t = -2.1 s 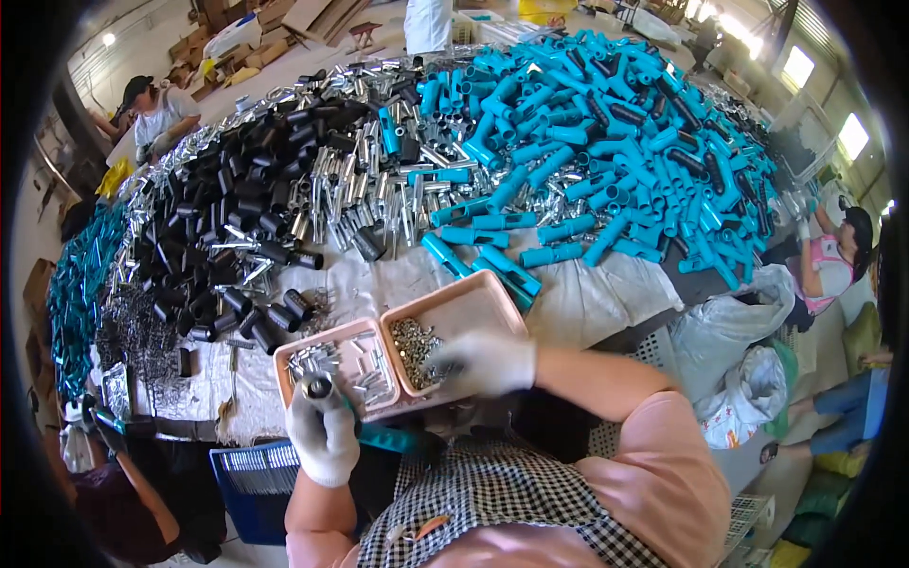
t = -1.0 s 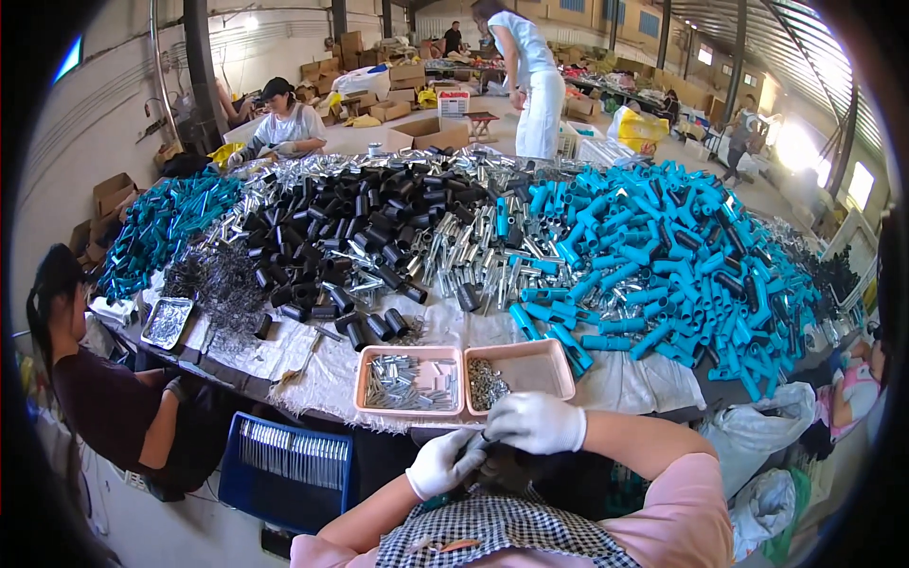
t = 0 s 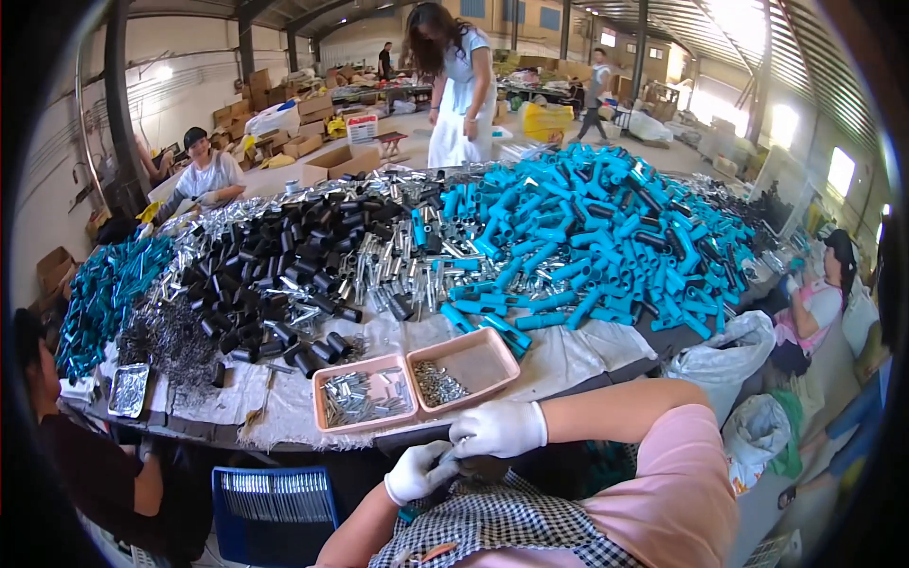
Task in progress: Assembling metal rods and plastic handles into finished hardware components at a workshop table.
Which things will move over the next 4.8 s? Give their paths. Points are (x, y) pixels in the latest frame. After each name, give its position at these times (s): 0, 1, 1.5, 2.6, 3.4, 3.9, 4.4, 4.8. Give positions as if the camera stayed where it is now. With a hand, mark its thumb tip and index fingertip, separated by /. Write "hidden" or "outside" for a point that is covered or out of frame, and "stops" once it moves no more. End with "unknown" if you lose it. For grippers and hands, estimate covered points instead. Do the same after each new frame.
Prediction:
teal and black handle assembly with metal barrel: (443, 471) (458, 463) (465, 459) (477, 475) (476, 446) (442, 440) (509, 462) (522, 467)
left hand: (461, 468)/(460, 454) (468, 466)/(464, 459) (464, 470)/(462, 459) (485, 485)/(481, 467) (479, 462)/(472, 449) (434, 457)/(424, 445) (479, 462)/(489, 462) (500, 455)/(509, 454)
right hand: (477, 455)/(455, 453) (468, 454)/(478, 446) (471, 461)/(483, 441) (491, 473)/(510, 468) (491, 450)/(492, 433) (468, 457)/(453, 433) (504, 468)/(502, 471) (501, 464)/(501, 466)

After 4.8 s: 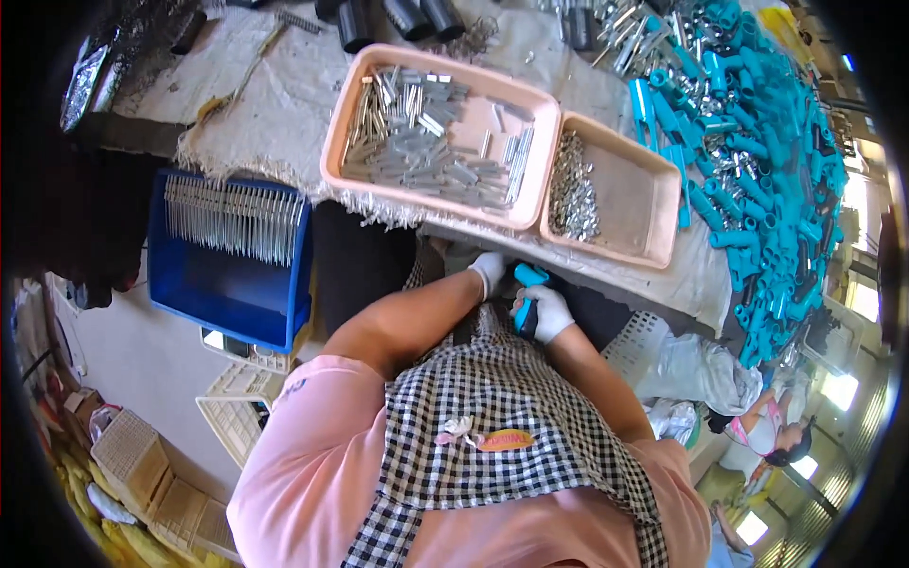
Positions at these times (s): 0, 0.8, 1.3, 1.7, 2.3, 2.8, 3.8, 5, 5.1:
teal and black handle assembly with metal barrel: (527, 295) hidden hidden hidden hidden (515, 336) (563, 382) hidden hidden
left hand: (509, 255)/(518, 259) (476, 271)/(470, 261) (471, 279)/(464, 268) (461, 279)/(457, 272) (455, 270)/(449, 264) (479, 237)/(492, 239) (582, 260)/(607, 235) (575, 269)/(589, 249) (581, 259)/(599, 234)
right hand: (516, 289)/(514, 289) (451, 231)/(451, 221) (439, 234)/(443, 226) (436, 238)/(441, 230) (437, 231)/(443, 223) (530, 376)/(516, 356) (578, 365)/(574, 359) (698, 205)/(698, 197) (682, 115)/(679, 114)

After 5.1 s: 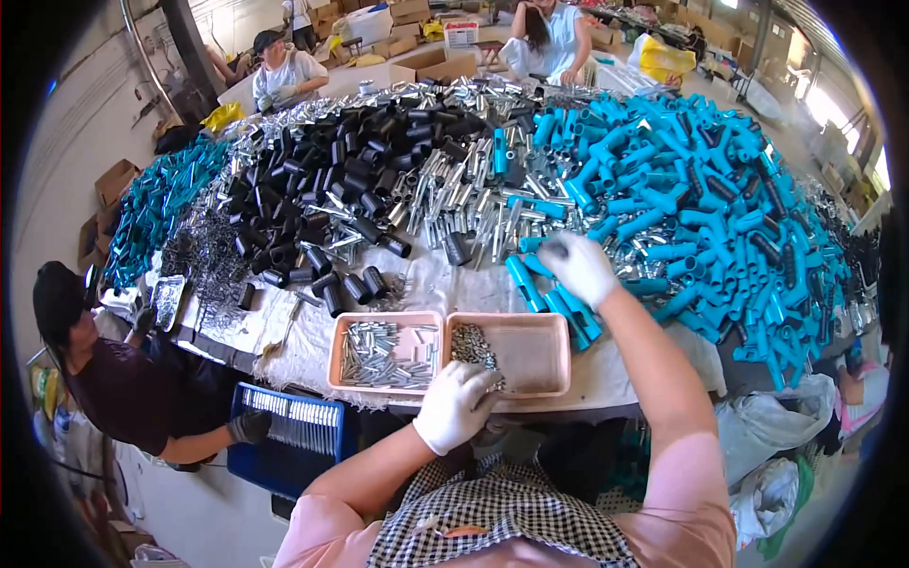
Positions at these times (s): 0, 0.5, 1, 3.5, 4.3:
silver metal tube: hidden (516, 199) (546, 295) (532, 372) (510, 283)
left hand: (493, 395)/(494, 374) (481, 208)/(467, 198) (481, 206)/(469, 202) (409, 256)/(411, 254) (444, 276)/(448, 269)
right hand: (541, 256)/(550, 254) (511, 203)/(519, 209) (558, 270)/(548, 274) (543, 392)/(534, 390) (501, 287)/(496, 282)

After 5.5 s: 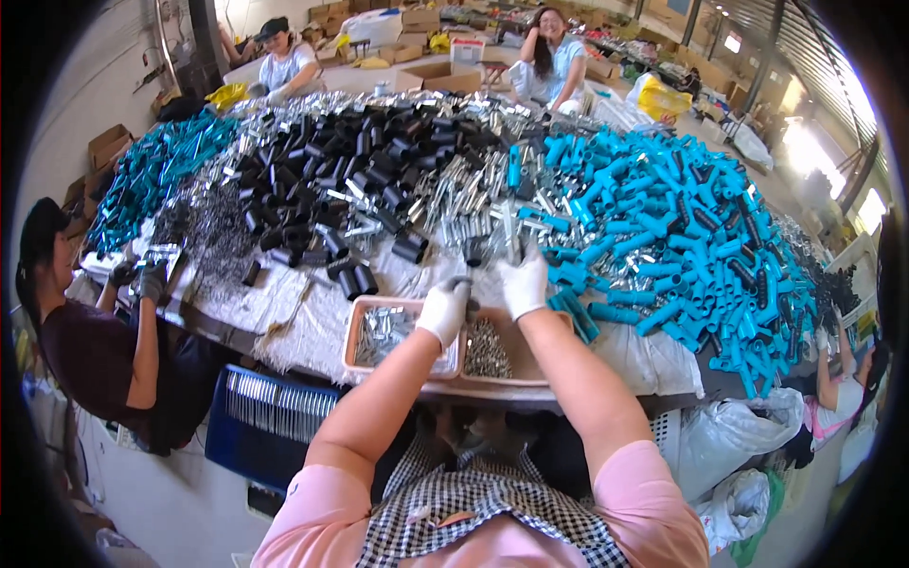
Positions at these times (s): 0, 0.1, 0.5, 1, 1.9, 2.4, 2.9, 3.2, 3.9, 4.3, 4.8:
silver metal tube: (511, 239) (526, 228) (508, 256) (501, 361) (455, 454) (431, 451) (439, 438) (443, 429) (497, 448) (507, 450) (514, 445)
thin metal plunger rod: hidden hidden hidden hidden hidden hidden hidden hidden (412, 411) (457, 427) (474, 431)
left hand: (461, 286)/(463, 285) (462, 286)/(468, 292) (439, 322)/(437, 310) (401, 383)/(409, 364) (453, 475)/(442, 458) (396, 448)/(392, 431) (311, 412)/(305, 412) (301, 409)/(299, 409) (398, 395)/(394, 387) (436, 409)/(448, 413) (461, 419)/(472, 424)
right hand: (495, 259)/(505, 241) (505, 254)/(512, 240) (508, 275)/(509, 273) (524, 365)/(513, 348) (472, 457)/(440, 426) (436, 464)/(417, 438) (448, 453)/(446, 435) (449, 447)/(452, 426) (500, 462)/(507, 446) (509, 462)/(516, 445) unknown

